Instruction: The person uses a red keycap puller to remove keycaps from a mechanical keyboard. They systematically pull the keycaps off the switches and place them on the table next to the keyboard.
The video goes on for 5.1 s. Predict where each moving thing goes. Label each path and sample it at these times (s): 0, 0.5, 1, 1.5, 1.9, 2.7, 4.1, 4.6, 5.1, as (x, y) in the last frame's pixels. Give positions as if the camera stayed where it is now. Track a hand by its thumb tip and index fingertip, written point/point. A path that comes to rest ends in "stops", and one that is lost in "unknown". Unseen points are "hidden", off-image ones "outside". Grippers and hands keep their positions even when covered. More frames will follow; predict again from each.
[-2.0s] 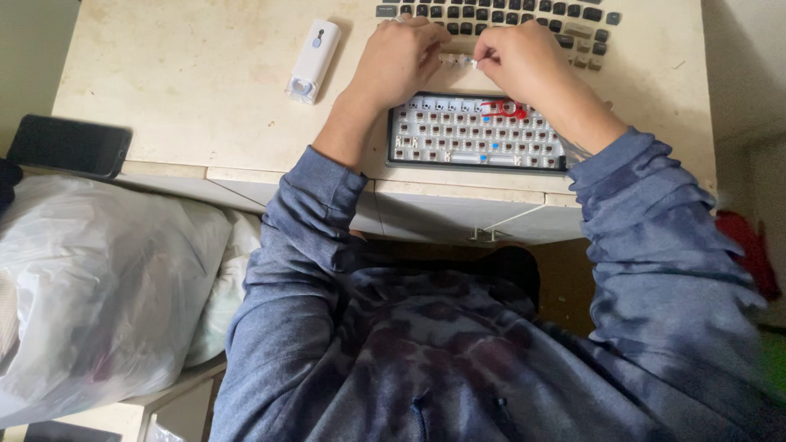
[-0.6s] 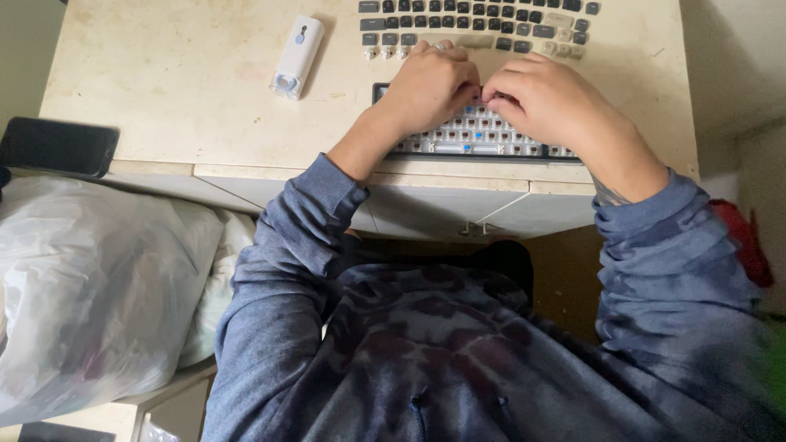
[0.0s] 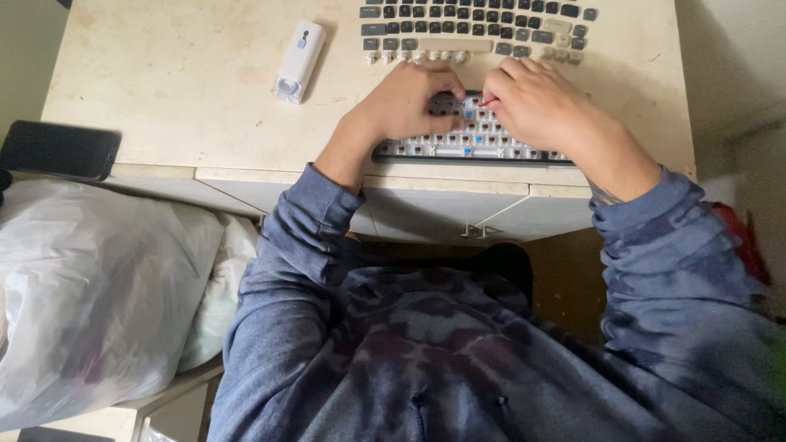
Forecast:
red keycap puller: (490, 103) (486, 111) (479, 103) (481, 101) (482, 101) (499, 77) (509, 64) (509, 70) (507, 79)
white keyboard switch: (473, 102) (473, 102) (473, 105) (474, 105) (473, 106) (481, 82) (487, 68) (482, 73) (478, 69)
left hand: (459, 128)/(457, 98) (448, 174)/(449, 93) (449, 174)/(449, 95) (450, 175)/(451, 98) (449, 174)/(450, 100) (446, 176)/(446, 95) (479, 71)/(475, 61) (471, 67)/(469, 63) (460, 62)/(458, 57)
right hand: (492, 104)/(496, 97) (488, 110)/(486, 110) (481, 105)/(484, 100) (481, 103)/(487, 100) (481, 106)/(486, 101) (489, 82)/(497, 81) (491, 73)/(497, 67) (489, 79)/(497, 74) (490, 88)/(493, 85)

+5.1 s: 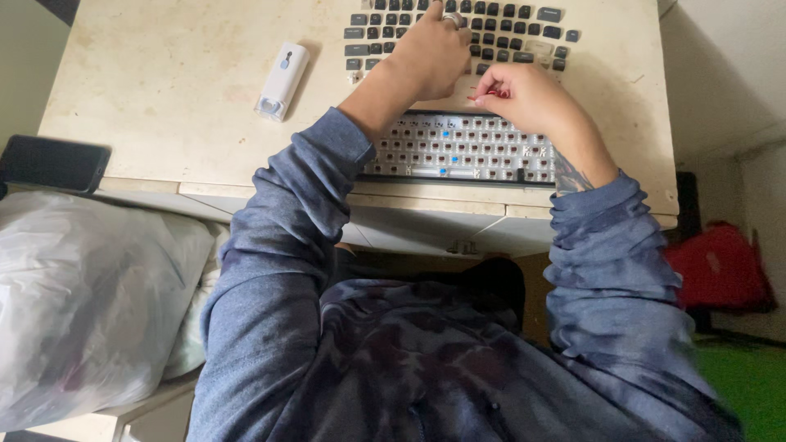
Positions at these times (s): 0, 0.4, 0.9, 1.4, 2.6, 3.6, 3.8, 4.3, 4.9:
red keycap puller: (494, 93) (491, 92) (490, 120) (499, 262) (490, 125) (480, 123) (479, 121) (488, 120) (488, 102)
left hand: (448, 77)/(447, 72) (429, 50)/(429, 46) (431, 86)/(425, 79) (447, 90)/(438, 81) (447, 128)/(450, 117) (446, 146)/(454, 112) (448, 146)/(454, 111) (452, 138)/(456, 113) (471, 112)/(475, 110)
right hand: (476, 100)/(479, 98) (475, 100)/(478, 95) (448, 135)/(456, 116) (626, 344)/(475, 278) (488, 132)/(490, 123) (481, 123)/(486, 115) (482, 123)/(487, 116) (496, 115)/(492, 116) (486, 124)/(478, 118)

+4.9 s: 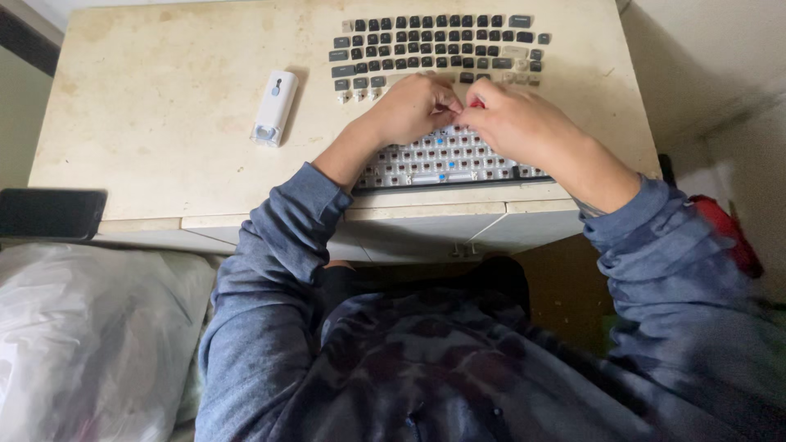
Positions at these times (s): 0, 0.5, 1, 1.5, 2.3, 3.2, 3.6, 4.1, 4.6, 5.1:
red keycap puller: (472, 108) (473, 111) (462, 128) (464, 130) (460, 129) (468, 117) (467, 125) (469, 121) (464, 123) (460, 124)
left hand: (455, 118)/(459, 116) (458, 123)/(467, 116) (460, 123)/(465, 116) (432, 119)/(442, 104) (426, 197)/(417, 119) (425, 197)/(415, 120) (425, 197)/(416, 120) (439, 146)/(436, 114) (459, 120)/(466, 110) (458, 119)/(462, 111)
right hand: (471, 129)/(463, 124) (467, 133)/(462, 129) (464, 133)/(466, 130) (465, 129)/(470, 129) (464, 123)/(464, 124) (467, 121)/(469, 120) (468, 130)/(468, 127) (470, 127)/(470, 119) (467, 128)/(472, 121) (461, 132)/(460, 107)

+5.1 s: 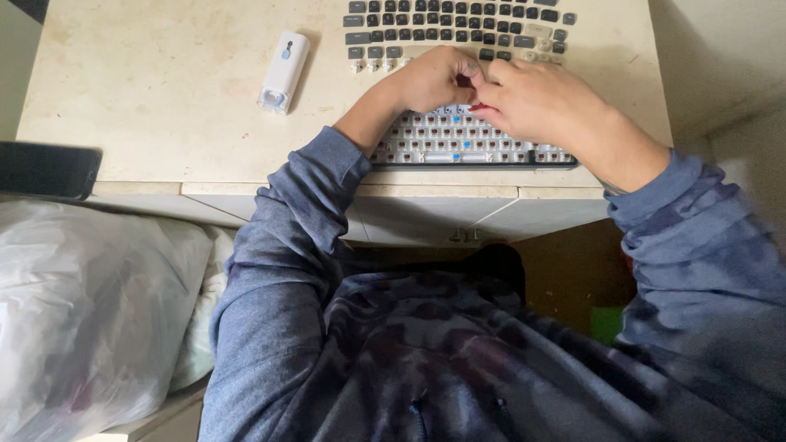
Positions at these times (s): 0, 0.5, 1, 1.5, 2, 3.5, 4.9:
right hand: (480, 115)/(481, 89) (485, 117)/(493, 107) (482, 119)/(487, 114) (484, 119)/(504, 115) (484, 115)/(508, 112) (482, 114)/(505, 114) (483, 116)/(500, 115)

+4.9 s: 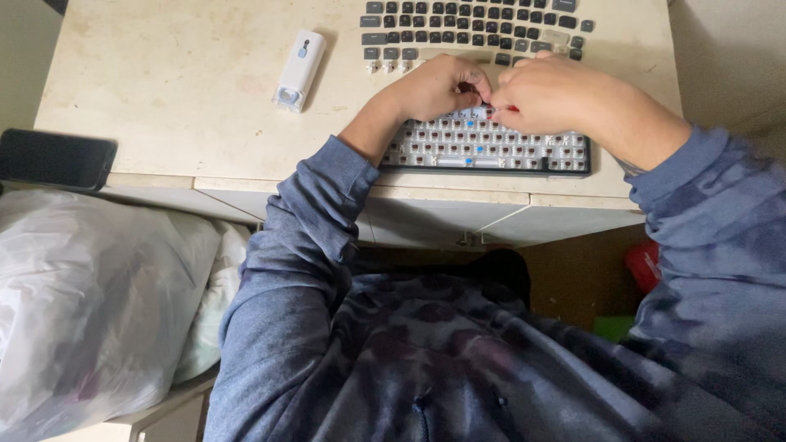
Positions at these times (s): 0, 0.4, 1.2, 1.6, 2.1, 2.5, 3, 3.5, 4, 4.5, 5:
red keycap puller: (508, 109) (498, 105) (497, 104) (498, 99) (510, 83) (519, 84) (519, 75) (525, 74) (516, 80) (525, 67) (507, 66)
white keyboard switch: (489, 113) (490, 113) (491, 111) (491, 110) (495, 89) (491, 86) (490, 71) stops
left hand: (477, 104)/(487, 98) (478, 104)/(486, 94) (478, 103)/(473, 95) (477, 103)/(471, 97) (476, 102)/(472, 96) (485, 106)/(488, 85) (484, 81)/(481, 71) (475, 75)/(472, 56) (479, 74)/(474, 64) (467, 63)/(464, 51) (456, 49)/(454, 39)
right hand: (498, 119)/(515, 118) (495, 119)/(504, 118) (495, 115)/(511, 110) (496, 113)/(510, 110) (507, 92)/(526, 89) (500, 98)/(533, 95) (506, 88)/(526, 86) (512, 78)/(517, 63) (509, 87)/(507, 79) (522, 77)/(518, 60) (492, 81)/(506, 70)

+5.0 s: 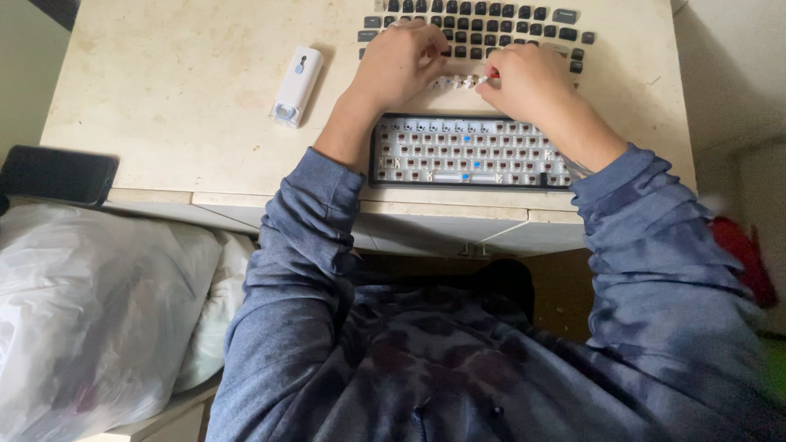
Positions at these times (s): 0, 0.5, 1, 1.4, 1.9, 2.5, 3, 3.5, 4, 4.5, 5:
red keycap puller: (494, 75) (502, 73) (528, 76) (525, 85) (522, 88) (521, 90) (521, 92) (518, 92) (518, 90) (509, 114) (505, 123)
left hand: (441, 59)/(439, 50) (435, 48)/(432, 43) (428, 43)/(417, 45) (396, 57)/(396, 52) (415, 81)/(418, 65) (418, 85)/(420, 71) (424, 89)/(428, 72) (432, 85)/(428, 71) (411, 54)/(409, 45) (471, 138)/(472, 116) (496, 180)/(479, 130)
right hand: (479, 90)/(493, 79) (487, 86)/(498, 72) (507, 92)/(526, 62) (510, 92)/(525, 77) (500, 98)/(509, 89) (499, 97)/(510, 89) (499, 99)/(508, 91) (498, 100)/(507, 90) (498, 97)/(506, 87) (513, 120)/(508, 113) (506, 124)/(510, 118)

